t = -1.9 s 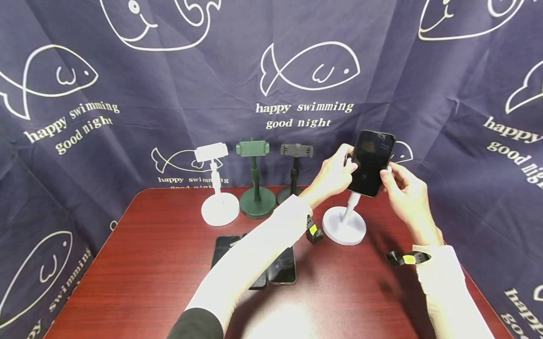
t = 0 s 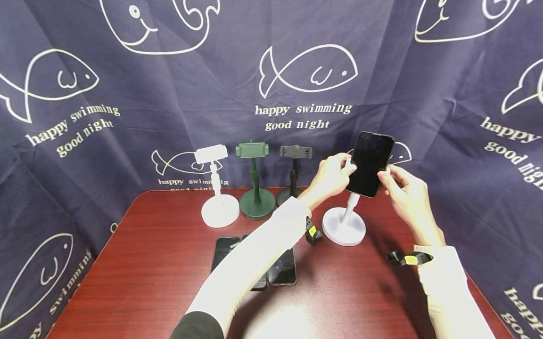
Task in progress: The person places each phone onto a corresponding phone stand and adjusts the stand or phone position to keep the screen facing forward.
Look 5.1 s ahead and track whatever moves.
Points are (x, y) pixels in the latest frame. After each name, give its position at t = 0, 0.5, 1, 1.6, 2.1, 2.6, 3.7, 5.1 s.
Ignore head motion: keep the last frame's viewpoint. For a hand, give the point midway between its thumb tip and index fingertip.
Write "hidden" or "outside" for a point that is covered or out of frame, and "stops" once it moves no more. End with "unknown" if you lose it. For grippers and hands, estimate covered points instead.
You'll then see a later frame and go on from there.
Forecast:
left hand: (359, 163) (359, 163) (360, 162) (360, 163) (357, 180) (339, 205) (288, 230) (285, 204)
right hand: (386, 172) (386, 171) (385, 171) (386, 171) (382, 185) (366, 212) (312, 244) (297, 226)

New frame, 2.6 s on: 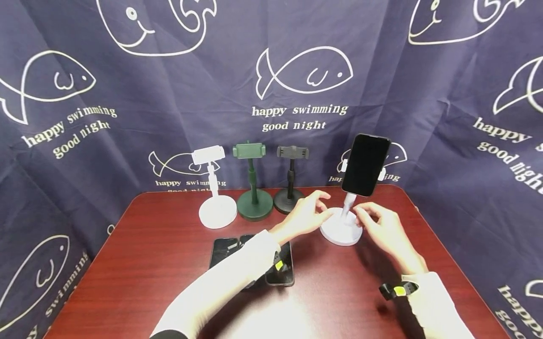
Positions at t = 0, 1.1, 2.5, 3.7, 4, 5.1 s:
left hand: (336, 205) (285, 230) (282, 204) (285, 156) (287, 157) (289, 162)
right hand: (362, 211) (309, 244) (294, 226) (301, 207) (301, 208) (302, 212)

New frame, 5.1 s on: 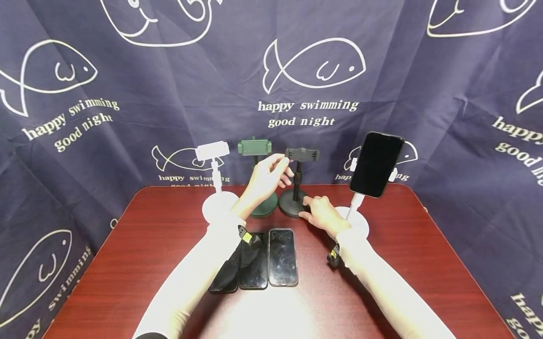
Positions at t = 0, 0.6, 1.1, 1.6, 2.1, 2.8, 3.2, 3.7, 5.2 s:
black phone stand: (298, 182) (298, 187) (299, 192) (300, 194) (299, 196) (301, 196) stops
left hand: (296, 160) (296, 168) (297, 174) (298, 176) (299, 179) (299, 178) (302, 179) (304, 182) (290, 226)
right hand: (307, 211) (308, 217) (310, 222) (311, 225) (311, 228) (312, 229) (315, 230) (316, 230) (314, 240)

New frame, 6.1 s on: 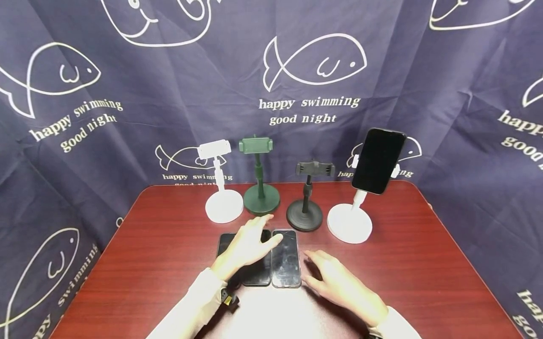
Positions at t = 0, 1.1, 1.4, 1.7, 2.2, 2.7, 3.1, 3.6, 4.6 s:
left hand: (281, 226) (285, 235) (285, 237) (286, 237) (285, 238) (286, 237) (285, 237) (287, 233) (282, 223)
right hand: (306, 265) (296, 280) (295, 281) (295, 281) (296, 283) (296, 283) (296, 284) (294, 278) (296, 277)

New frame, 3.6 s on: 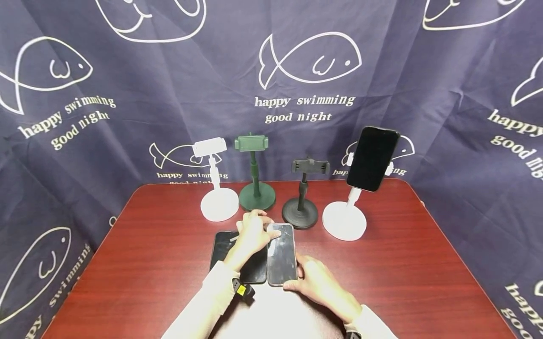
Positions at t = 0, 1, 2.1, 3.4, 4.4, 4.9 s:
smartphone in pale lavender case: (281, 254) (279, 250) (295, 221) (295, 217) (308, 220) (307, 217)
left hand: (282, 231) (278, 221) (292, 220) (292, 223) (305, 237) (303, 234)
right hand: (289, 275) (292, 274) (301, 244) (311, 233) (321, 223) (322, 228)

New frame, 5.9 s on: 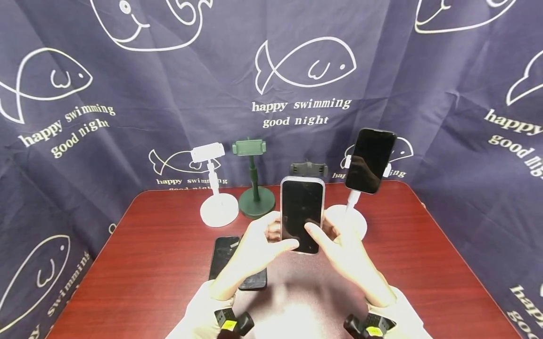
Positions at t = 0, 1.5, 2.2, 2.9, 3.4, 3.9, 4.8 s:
black phone stand: (307, 171) (307, 171) (307, 171) (307, 171) (307, 171) (299, 213) (304, 212)
smartphone in pale lavender case: (302, 215) (315, 181) (313, 169) stops
left hand: (302, 232) (285, 194) (299, 172) (304, 168) (306, 171) (302, 169) (302, 171)
right hand: (320, 234) (330, 198) (327, 185) (321, 176) (320, 167) (318, 168) (333, 174)

